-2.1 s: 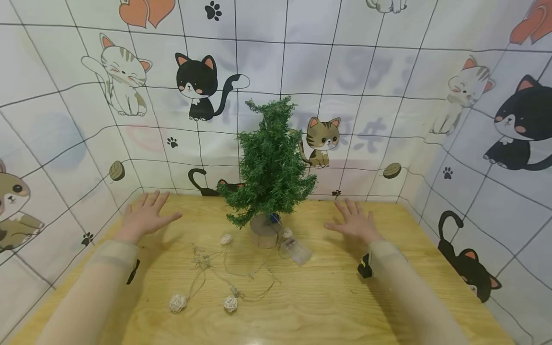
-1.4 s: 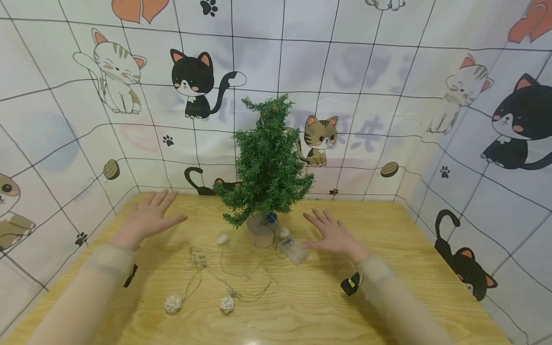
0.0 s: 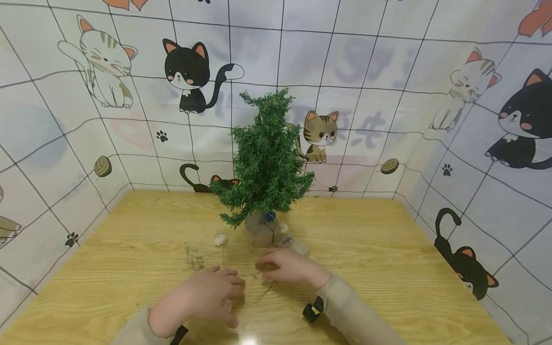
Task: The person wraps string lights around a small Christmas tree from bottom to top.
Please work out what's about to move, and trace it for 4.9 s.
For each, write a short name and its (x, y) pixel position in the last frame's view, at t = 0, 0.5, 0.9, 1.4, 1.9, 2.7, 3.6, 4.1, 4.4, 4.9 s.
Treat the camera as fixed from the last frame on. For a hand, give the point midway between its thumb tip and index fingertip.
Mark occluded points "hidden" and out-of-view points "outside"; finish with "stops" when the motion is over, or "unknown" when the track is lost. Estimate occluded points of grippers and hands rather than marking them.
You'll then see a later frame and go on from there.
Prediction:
string lights with white woven balls: (224, 261) (227, 265) (230, 266) (212, 262) (215, 262) (228, 257) (233, 249) (235, 248) (236, 250) (235, 259)
left hand: (244, 316) (224, 318) (221, 325) (186, 248) (127, 207) unknown
right hand: (262, 272) (268, 268) (277, 271) (285, 279) (292, 292) (313, 287) (315, 267) (316, 269) (315, 266) (298, 258)

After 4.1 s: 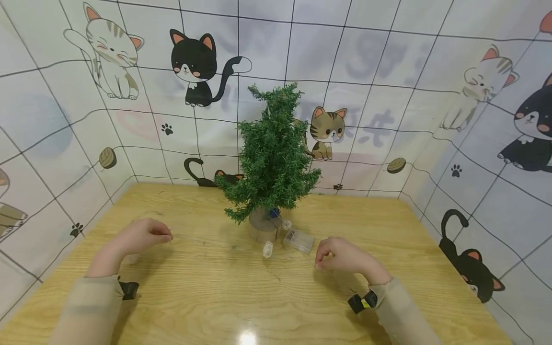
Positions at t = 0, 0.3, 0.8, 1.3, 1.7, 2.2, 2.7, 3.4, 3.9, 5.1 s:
string lights with white woven balls: (241, 246) (242, 249) (241, 257) (257, 263) (255, 259) (235, 221) (220, 189) (196, 187) (188, 186) (163, 224)
left hand: (175, 239) (173, 245) (204, 252) (267, 254) (254, 260) (219, 219) (202, 189) (176, 186) (182, 185) (203, 182)
right hand: (320, 267) (319, 264) (302, 256) (280, 260) (269, 264) (264, 232) (248, 214) (235, 236) (198, 238) (167, 240)

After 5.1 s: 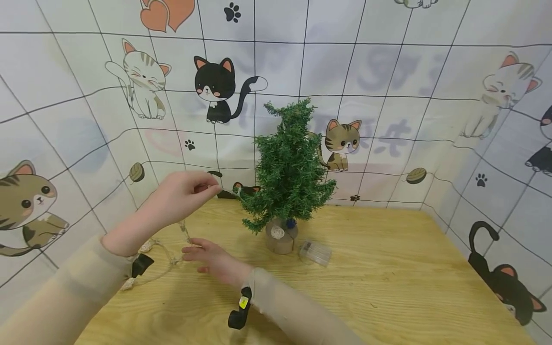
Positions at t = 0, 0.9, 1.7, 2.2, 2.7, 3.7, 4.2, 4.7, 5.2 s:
string lights with white woven balls: (186, 230) (217, 225) (269, 233) (281, 232) (288, 222) (296, 198) (295, 208) (300, 173) (296, 159)
left hand: (223, 192) (224, 162) (214, 169) (218, 179) (221, 186) (216, 185) (200, 188) (206, 165) (240, 194)
right hand: (189, 247) (236, 263) (307, 265) (331, 272) (363, 267) (406, 195) (417, 205) (420, 143) (409, 55)

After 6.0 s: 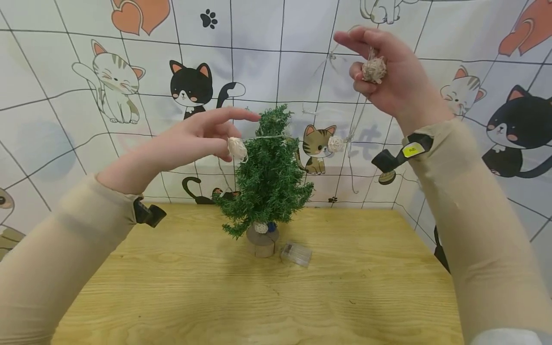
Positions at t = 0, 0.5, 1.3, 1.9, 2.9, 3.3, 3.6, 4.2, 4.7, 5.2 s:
string lights with white woven balls: (280, 136) (279, 80) (273, 89) (303, 133) (314, 169) (318, 171) (331, 169) (350, 167) (319, 216) (275, 239)
left hand: (246, 131) (229, 123) (219, 113) (232, 146) (243, 163) (244, 164) (236, 162) (275, 176) (316, 234) (266, 254)
right hand: (361, 38) (362, 34) (335, 74) (353, 107) (385, 137) (395, 144) (405, 142) (385, 152) (330, 189) (291, 226)

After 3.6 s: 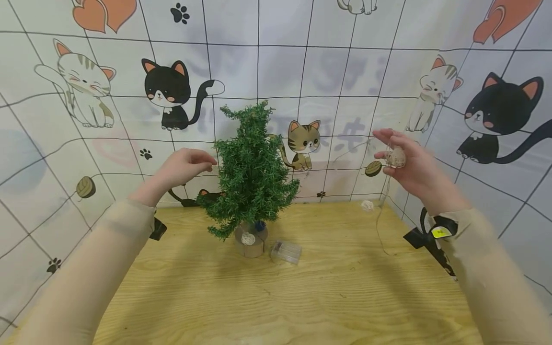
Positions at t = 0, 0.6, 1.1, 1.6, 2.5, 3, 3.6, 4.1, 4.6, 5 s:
string lights with white woven balls: (315, 165) (331, 163) (299, 215) (257, 241) (224, 197) (216, 166) (202, 161) (201, 168) (199, 171) (203, 172)
left hand: (217, 162) (256, 175) (299, 233) (248, 258) unknown
right hand: (386, 134) (364, 146) (310, 187) (274, 227) (276, 193) (272, 188) (254, 179) (251, 187) (248, 181) (201, 219)

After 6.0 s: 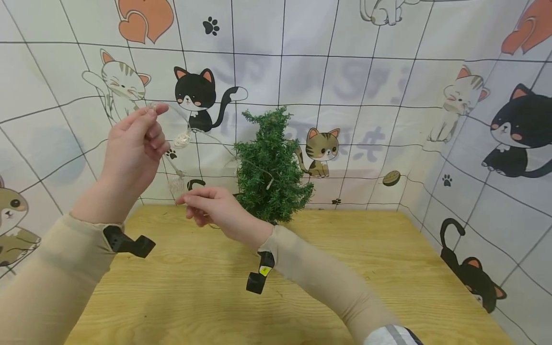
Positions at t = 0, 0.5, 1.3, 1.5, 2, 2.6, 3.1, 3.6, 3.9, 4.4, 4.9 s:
string lights with white woven balls: (224, 149) (214, 174) (240, 151) (235, 138) (244, 101) (269, 170) (276, 176) stops
left hand: (165, 108) (160, 119) (195, 141) (199, 136) (206, 126) (239, 139) unknown
right hand: (182, 202) (231, 187) (276, 126) (279, 84) (296, 72) (317, 105) (352, 116) (369, 120) (370, 120) (336, 121) (297, 123)

